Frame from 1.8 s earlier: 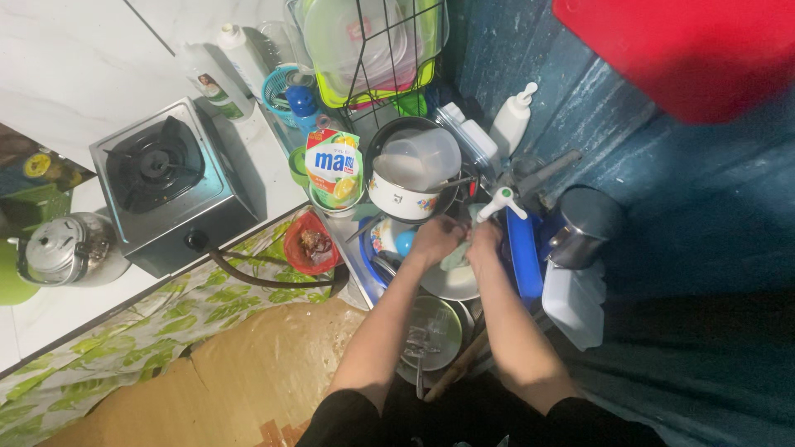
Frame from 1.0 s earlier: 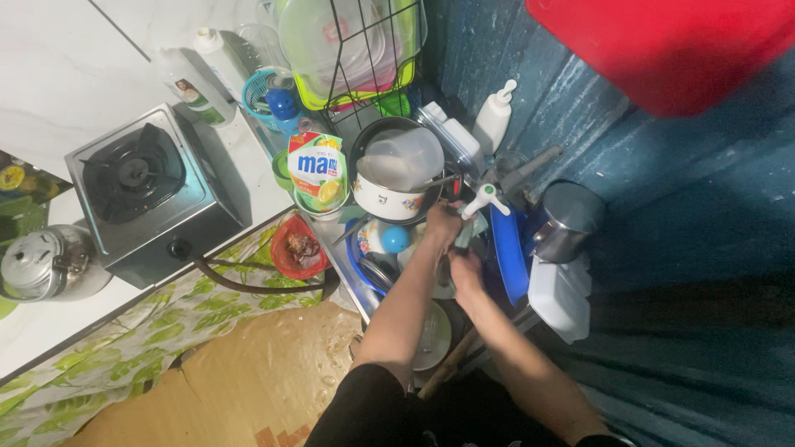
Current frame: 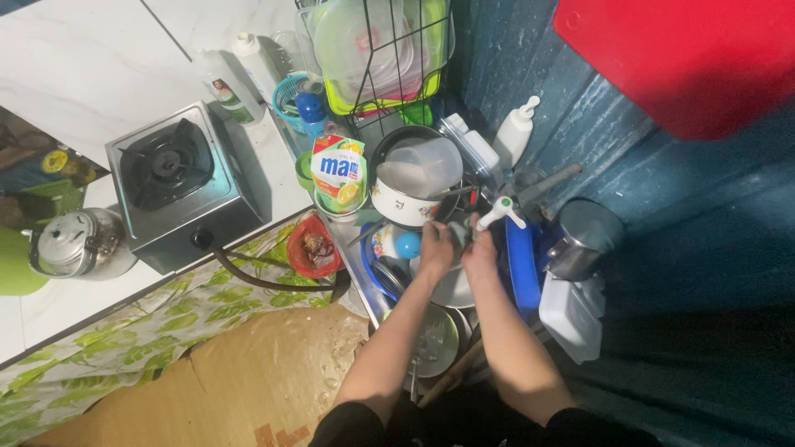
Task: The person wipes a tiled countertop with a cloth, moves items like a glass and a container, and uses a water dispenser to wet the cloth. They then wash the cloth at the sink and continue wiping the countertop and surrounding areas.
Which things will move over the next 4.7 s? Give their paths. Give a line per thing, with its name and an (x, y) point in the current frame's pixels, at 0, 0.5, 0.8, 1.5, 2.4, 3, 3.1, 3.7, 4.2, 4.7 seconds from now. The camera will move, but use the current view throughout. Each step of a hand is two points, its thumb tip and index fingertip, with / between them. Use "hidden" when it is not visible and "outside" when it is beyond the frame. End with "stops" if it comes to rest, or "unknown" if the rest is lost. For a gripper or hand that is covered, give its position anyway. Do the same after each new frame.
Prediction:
pale green cloth: (457, 236) (461, 235) (452, 229) (456, 233) (469, 239) (448, 241) (444, 242) (448, 233) (445, 235) (433, 250)
left hand: (445, 228)/(442, 226) (444, 217)/(428, 219) (436, 216)/(424, 214) (441, 230)/(445, 222) (457, 224)/(451, 221) (419, 245)/(416, 228) (430, 265)/(423, 224) (435, 222)/(436, 222) (426, 252)/(424, 215) (428, 247)/(423, 252)
right hand: (477, 216)/(476, 217) (477, 217)/(469, 215) (479, 220)/(473, 218) (478, 216)/(471, 215) (465, 238)/(474, 231) (457, 237)/(471, 233) (450, 241)/(463, 230) (474, 236)/(462, 212) (438, 241)/(437, 243) (446, 249)/(449, 236)

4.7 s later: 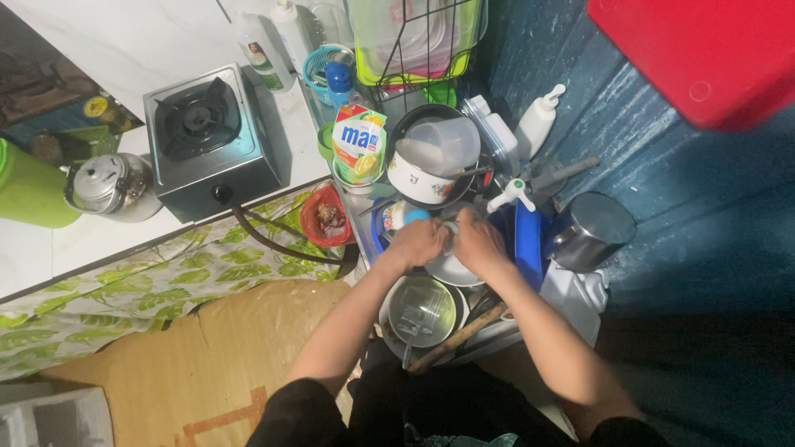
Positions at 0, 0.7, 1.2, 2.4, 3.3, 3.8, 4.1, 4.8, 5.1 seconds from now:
pale green cloth: (450, 233) (475, 233) (460, 234) (470, 229) (451, 223) (461, 217) (467, 212) (451, 239) (440, 258)
left hand: (446, 229)/(439, 234) (450, 246)/(464, 210) (453, 228)/(453, 220) (472, 227)/(466, 219) (453, 223)/(442, 219) (453, 212)/(457, 217) (456, 209)/(450, 217) (442, 223)/(445, 213) (413, 268)/(427, 232)
right hand: (462, 234)/(467, 222) (460, 245)/(466, 238) (468, 232)/(467, 229) (470, 229)/(473, 229) (513, 209)/(537, 207) (473, 218)/(476, 191) (475, 219)/(476, 204) (444, 254)/(448, 235) (439, 267)/(438, 269)

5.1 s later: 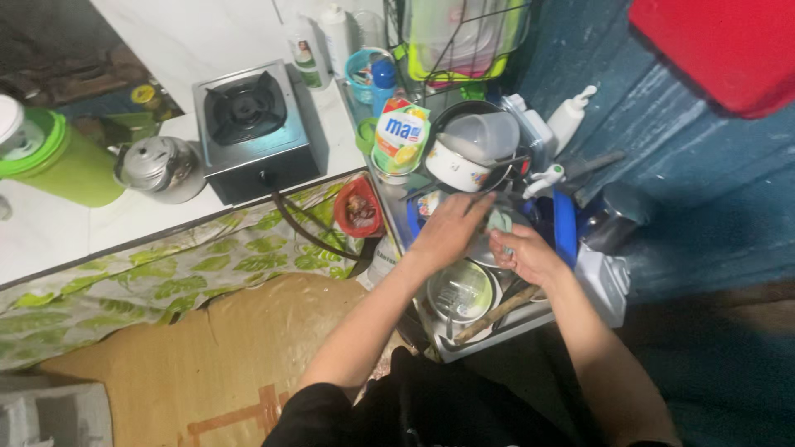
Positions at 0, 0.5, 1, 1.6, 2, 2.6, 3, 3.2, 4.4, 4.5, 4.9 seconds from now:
pale green cloth: (498, 225) (492, 233) (507, 207) (499, 236) (495, 233) (507, 246) (507, 226) (506, 227) (488, 243) (467, 247) (400, 290)
left hand: (474, 231)/(490, 196) (480, 237)/(488, 242) (479, 227)/(499, 202) (499, 224)/(506, 236) (492, 219)/(496, 233) (490, 245)/(508, 232) (500, 230)/(500, 234) (504, 225)/(500, 235) (484, 239)/(492, 240) (467, 241)/(468, 239) (371, 307)/(370, 275)
right hand: (493, 238)/(491, 240) (511, 240)/(511, 232) (513, 218)/(510, 226) (515, 228)/(514, 227) (509, 230)/(504, 217) (511, 244)/(509, 258) (514, 235)/(523, 228) (515, 234)/(526, 224) (483, 258)/(488, 231) (470, 261)/(469, 242) (416, 284)/(414, 276)

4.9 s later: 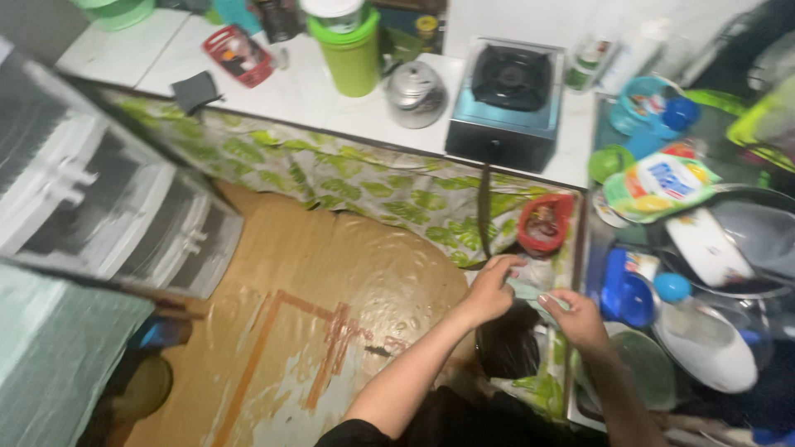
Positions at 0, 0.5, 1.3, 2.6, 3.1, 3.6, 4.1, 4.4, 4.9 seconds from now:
pale green cloth: (532, 294) (410, 261) (268, 206) outside outside outside outside (41, 319) (3, 338)
left hand: (505, 287)/(524, 262) (399, 251)/(403, 228) (252, 212)/(255, 214) outside outside outside outside outside outside
right hand: (544, 300)/(545, 293) (409, 262)/(408, 250) (276, 202)/(275, 197) outside outside outside (2, 371)/outside (39, 326)/(33, 317) (0, 336)/outside

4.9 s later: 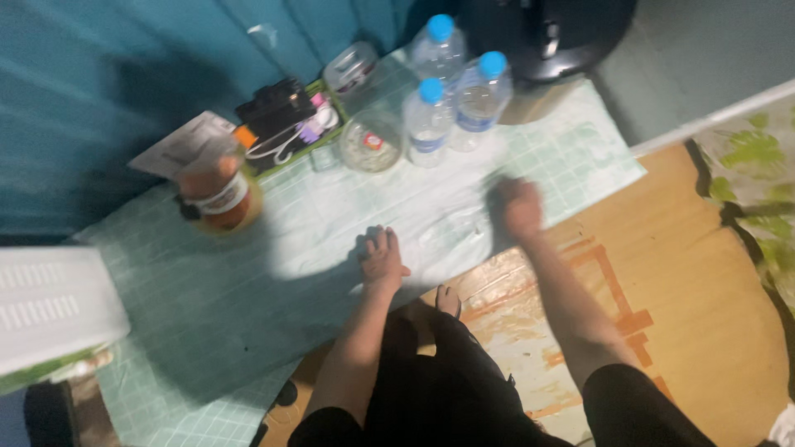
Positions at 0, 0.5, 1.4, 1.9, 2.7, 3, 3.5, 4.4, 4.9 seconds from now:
pale green cloth: (501, 195) (437, 216) (320, 214) (343, 206) (375, 268) (259, 336) (314, 307) (230, 314) (266, 273)
left hand: (408, 271)/(388, 228) (371, 268)/(344, 232) (274, 307)/(244, 265) (242, 326)/(196, 287) (230, 342)/(187, 298) (230, 346)/(186, 299) (226, 350)/(182, 307) (199, 355)/(181, 305) (183, 336)/(175, 289)
right hand: (501, 191)/(501, 178) (437, 225)/(434, 212) (327, 226)/(314, 207) (350, 221)/(346, 209) (379, 263)/(378, 244) (255, 346)/(248, 333) (319, 314)/(316, 296) (234, 329)/(228, 312) (269, 263)/(271, 254)

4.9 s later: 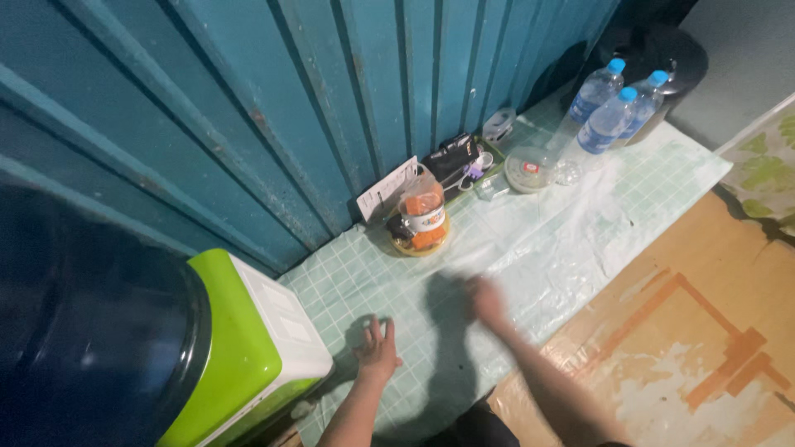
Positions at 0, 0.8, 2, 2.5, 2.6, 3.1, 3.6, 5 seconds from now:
pale green cloth: (467, 292) (461, 261) (503, 218) (556, 226) (557, 222) (551, 238) stops
yellow container with jar of orange packets: (420, 221) (420, 221) (420, 221) (420, 221) (420, 221) (420, 221) (436, 227) (440, 226)
left hand: (400, 364)/(388, 319) (428, 322)/(410, 273) (426, 313)/(415, 256) (434, 318)/(415, 270) (437, 317)/(414, 272) (403, 234)/(398, 240) (417, 227)/(412, 231) (412, 256)/(405, 256)
right hand: (470, 282)/(465, 276) (470, 273)/(461, 259) (501, 230)/(498, 217) (559, 245)/(553, 229) (556, 241)/(557, 222) (478, 216)/(475, 215) (454, 214)/(455, 218) (483, 236)/(482, 235)

